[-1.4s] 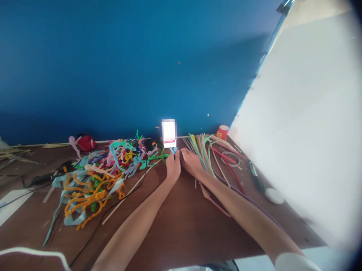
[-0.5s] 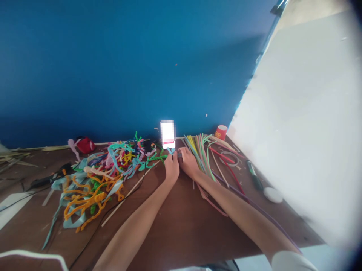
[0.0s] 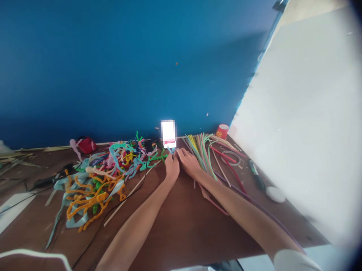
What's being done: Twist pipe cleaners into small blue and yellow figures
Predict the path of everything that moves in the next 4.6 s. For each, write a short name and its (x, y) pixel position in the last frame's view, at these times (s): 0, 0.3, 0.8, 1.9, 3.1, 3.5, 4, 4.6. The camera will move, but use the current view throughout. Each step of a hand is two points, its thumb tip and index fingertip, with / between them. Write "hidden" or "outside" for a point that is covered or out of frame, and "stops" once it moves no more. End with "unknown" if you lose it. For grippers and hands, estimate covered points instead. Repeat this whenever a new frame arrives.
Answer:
left hand: (175, 152)/(178, 157) (171, 148)/(174, 155) (173, 149)/(175, 158) (178, 153)/(174, 153) (173, 151)/(170, 153) (175, 153)/(172, 153) (176, 151)/(175, 153) (172, 150)/(175, 157)

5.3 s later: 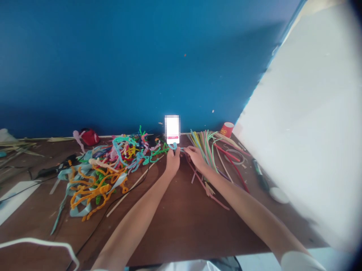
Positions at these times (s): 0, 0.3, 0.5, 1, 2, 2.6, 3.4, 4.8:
right hand: (185, 148)/(188, 154) (183, 153)/(178, 149) (184, 153)/(179, 150) (184, 153)/(180, 150) (182, 155)/(179, 152) (184, 150)/(182, 152) (187, 149)/(186, 147) (186, 149)/(186, 156)

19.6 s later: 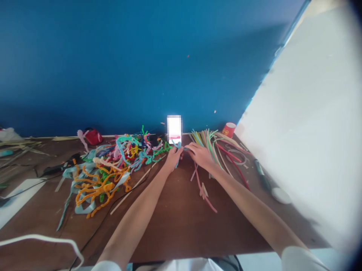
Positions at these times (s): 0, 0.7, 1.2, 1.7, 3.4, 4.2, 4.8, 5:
right hand: (188, 150)/(184, 148) (188, 151)/(186, 152) (188, 150)/(191, 153) (189, 149)/(184, 148) (191, 152)/(186, 150) (187, 151)/(190, 153) (188, 150)/(185, 150) (191, 151)/(186, 150)

